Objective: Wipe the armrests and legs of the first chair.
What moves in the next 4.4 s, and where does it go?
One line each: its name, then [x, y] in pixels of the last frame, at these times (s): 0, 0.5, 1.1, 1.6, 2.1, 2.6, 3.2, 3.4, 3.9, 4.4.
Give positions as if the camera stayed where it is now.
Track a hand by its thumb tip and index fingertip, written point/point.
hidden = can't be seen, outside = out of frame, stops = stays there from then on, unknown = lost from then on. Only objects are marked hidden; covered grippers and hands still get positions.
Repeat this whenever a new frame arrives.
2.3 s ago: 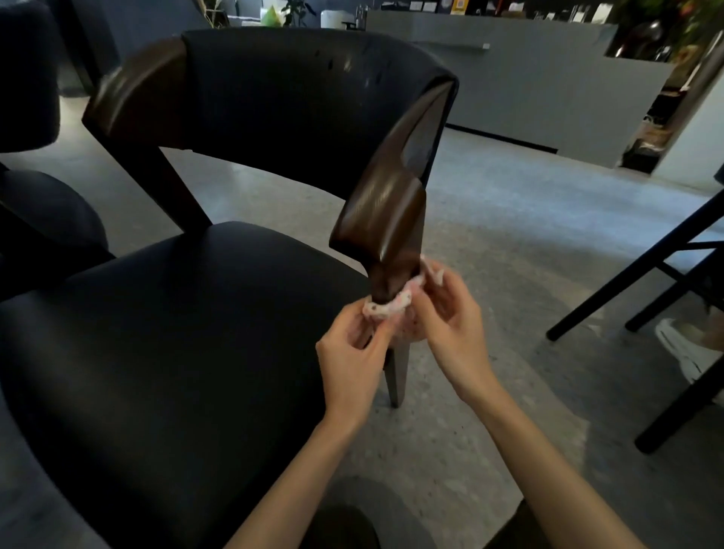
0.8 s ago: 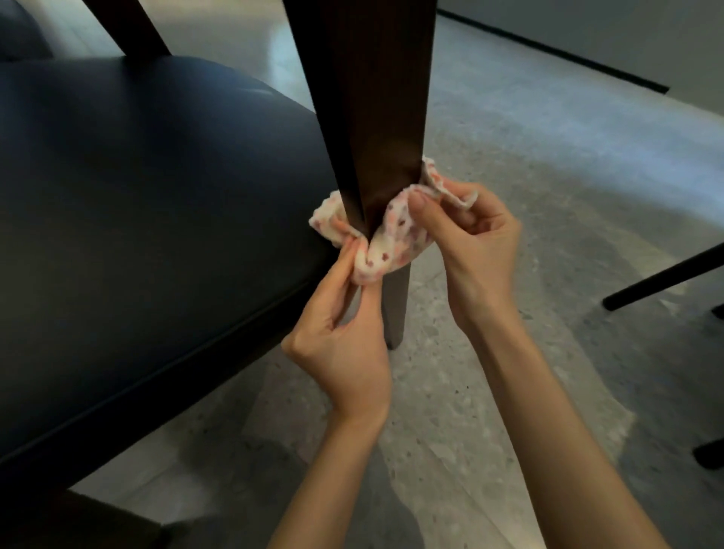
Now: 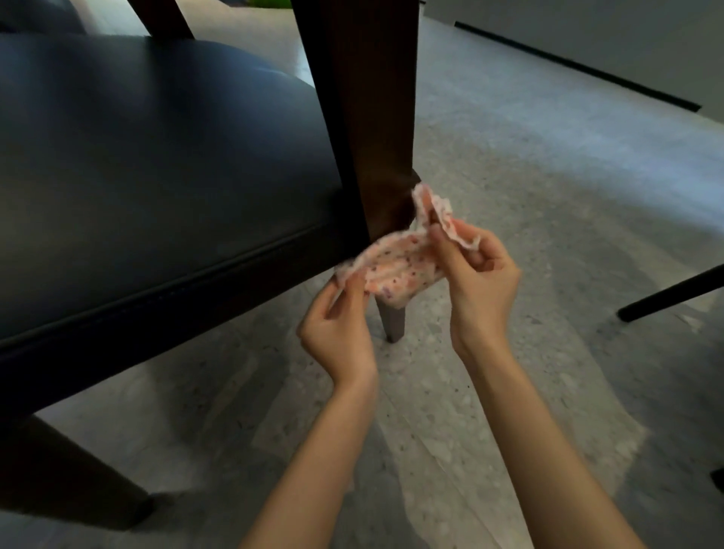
pink speckled cleaning cloth: [405, 258] [396, 275] [395, 333] [396, 320] [390, 269] [370, 211] [316, 206] [281, 231] [211, 268] [193, 225]
left hand: [359, 274]/[350, 267] [376, 282]/[378, 268] [390, 337]/[390, 334] [401, 323]/[399, 316] [377, 273]/[381, 267] [354, 215]/[350, 237] [147, 263]/[159, 222] [119, 273]/[132, 224] outside outside
right hand: [433, 235]/[444, 223] [405, 264]/[409, 257] [403, 321]/[395, 310] [404, 315]/[399, 295] [404, 256]/[413, 247] [362, 247]/[393, 196] [293, 243]/[316, 205] [285, 274]/[289, 222] [212, 308]/[209, 252] [187, 267]/[191, 218]

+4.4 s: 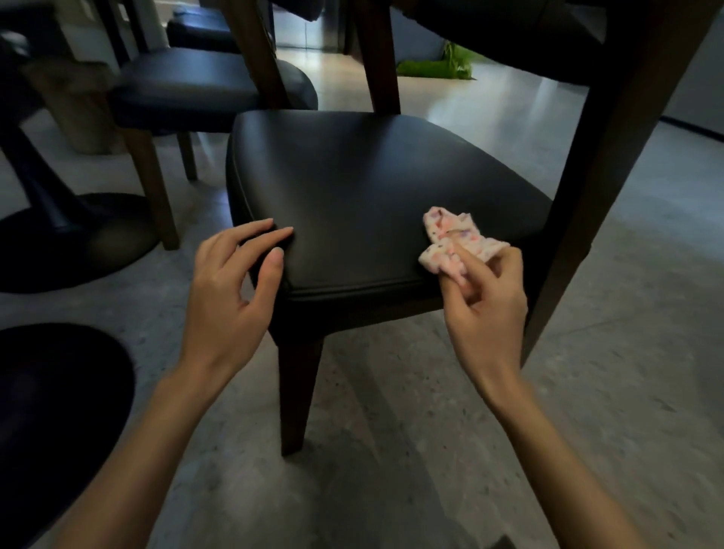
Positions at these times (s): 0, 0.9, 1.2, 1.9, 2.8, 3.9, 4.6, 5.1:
pink speckled cleaning cloth: [455, 243] [299, 359] [289, 423] [304, 455] [294, 373] [294, 459] outside hidden
left hand: [275, 249]/[285, 227] [280, 371]/[278, 355] [259, 410]/[250, 421] [324, 451]/[318, 431] [284, 356]/[285, 326] [286, 445]/[282, 447] outside unknown
right hand: [446, 267]/[451, 239] [312, 375]/[311, 361] [321, 409]/[326, 402] [340, 393]/[336, 378] [302, 362]/[313, 330] [300, 441]/[315, 452] outside unknown

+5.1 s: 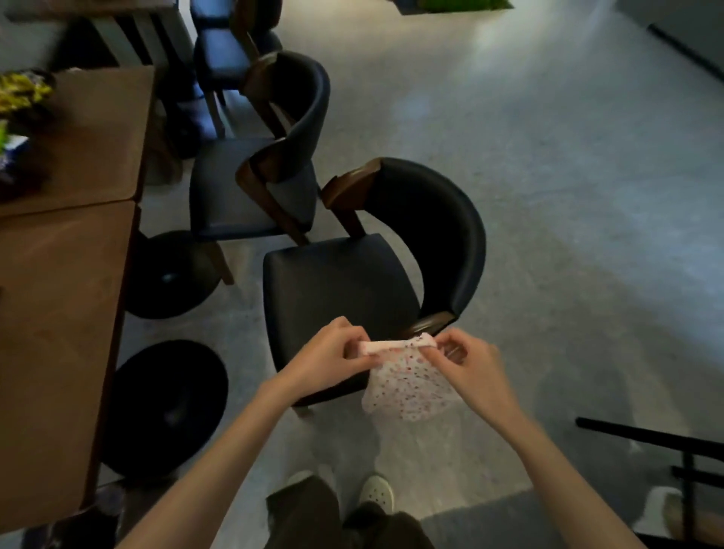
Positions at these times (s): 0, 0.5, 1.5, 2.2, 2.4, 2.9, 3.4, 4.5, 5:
pink speckled cleaning cloth: [405, 376] [444, 293] [443, 222] [455, 286] [455, 294] [453, 237] [442, 286] [439, 268] [435, 273]
left hand: [379, 358]/[367, 355] [418, 267]/[420, 264] [438, 249]/[440, 243] [441, 292]/[416, 298] [440, 312]/[424, 311] [433, 302]/[411, 305] [456, 296]/[442, 319] [459, 294]/[447, 317] [459, 294]/[448, 318]
right hand: [420, 349]/[429, 355] [475, 268]/[486, 277] [462, 212]/[458, 200] [458, 269]/[443, 269] [461, 301]/[434, 304] [454, 249]/[459, 249] [442, 284]/[447, 289] [437, 267]/[441, 275] [426, 283]/[420, 280]

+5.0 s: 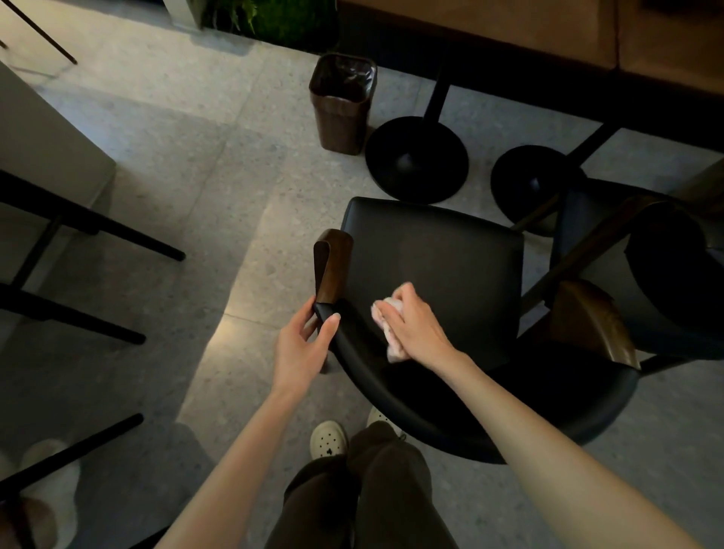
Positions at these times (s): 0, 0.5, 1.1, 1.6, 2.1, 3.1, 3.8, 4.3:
pink speckled cleaning cloth: [389, 328] [367, 325] [337, 310] [371, 327] [368, 313] [343, 337] [391, 354] [348, 312]
left hand: [337, 315]/[319, 291] [333, 317]/[312, 295] [335, 345]/[320, 328] [332, 344]/[316, 325] [336, 344]/[320, 326] [341, 362]/[343, 345] [345, 355]/[320, 337] [345, 356]/[321, 336]
right hand: [379, 300]/[389, 304] [363, 310]/[356, 329] [334, 313]/[312, 292] [368, 327]/[355, 329] [380, 281]/[363, 259] [330, 369]/[320, 311] [386, 345]/[370, 336] [346, 313]/[336, 295]

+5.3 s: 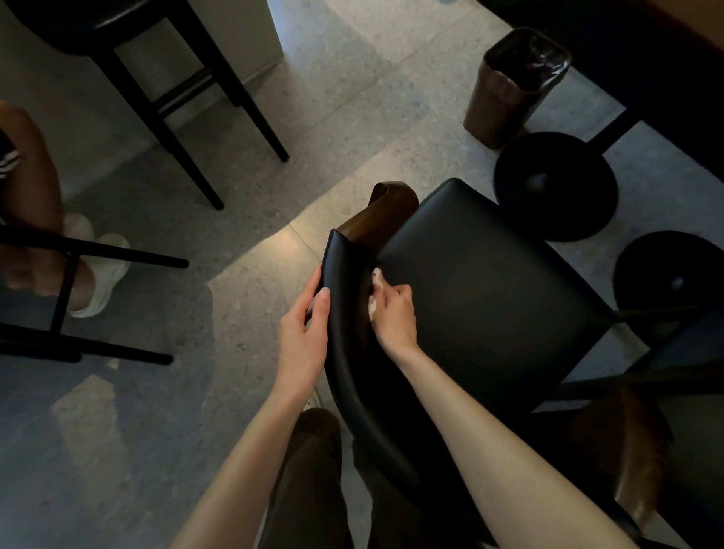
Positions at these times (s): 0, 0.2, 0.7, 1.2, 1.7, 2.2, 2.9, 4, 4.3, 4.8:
pink speckled cleaning cloth: [372, 301] [390, 346] [366, 291] [390, 348] [411, 423] [362, 347] [340, 334] [505, 508] [407, 444] [539, 522]
left hand: [325, 290]/[318, 260] [325, 289]/[318, 259] [329, 320]/[314, 283] [327, 331]/[314, 295] [330, 353]/[314, 314] [330, 352]/[313, 313] [300, 391]/[315, 330] [340, 414]/[350, 361] stops
right hand: [379, 281]/[375, 271] [385, 334]/[377, 349] [364, 284]/[368, 264] [382, 301]/[371, 344] [406, 423]/[395, 386] [366, 341]/[369, 311] [334, 332]/[360, 309] [507, 514]/[515, 497] [410, 436]/[410, 404] [537, 518]/[542, 472]

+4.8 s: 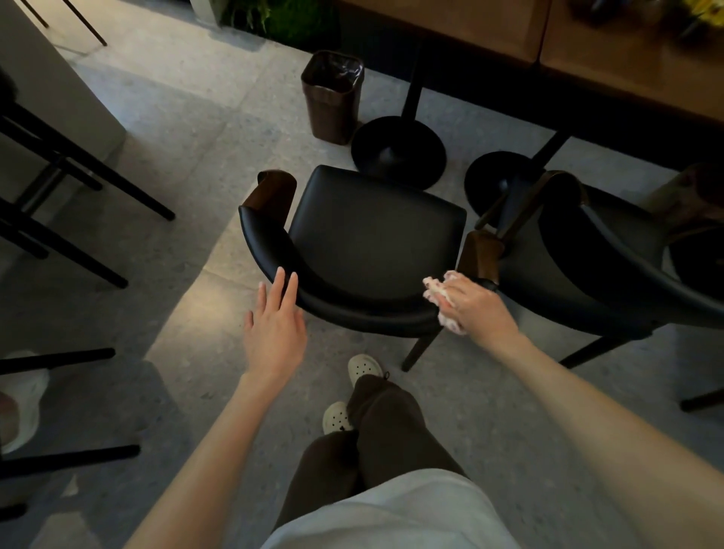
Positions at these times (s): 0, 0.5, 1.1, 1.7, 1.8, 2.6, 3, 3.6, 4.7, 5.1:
pink speckled cleaning cloth: [442, 304] [350, 311] [370, 293] [473, 287] [489, 273] [426, 300] [378, 280] [318, 290] [317, 290] [447, 295]
left hand: [298, 307]/[290, 271] [302, 309]/[293, 273] [329, 325]/[316, 285] [407, 332]/[381, 296] [409, 331]/[379, 298] [370, 356]/[345, 316] [346, 345]/[316, 313] [320, 348]/[290, 321] [319, 358]/[300, 333] [377, 317]/[355, 287]
right hand: [436, 297]/[434, 282] [342, 308]/[348, 319] [368, 305]/[355, 289] [487, 300]/[467, 287] [489, 276]/[476, 268] [444, 316]/[413, 303] [360, 262]/[340, 265] [337, 313]/[313, 300] [336, 309]/[318, 309] [461, 304]/[461, 317]

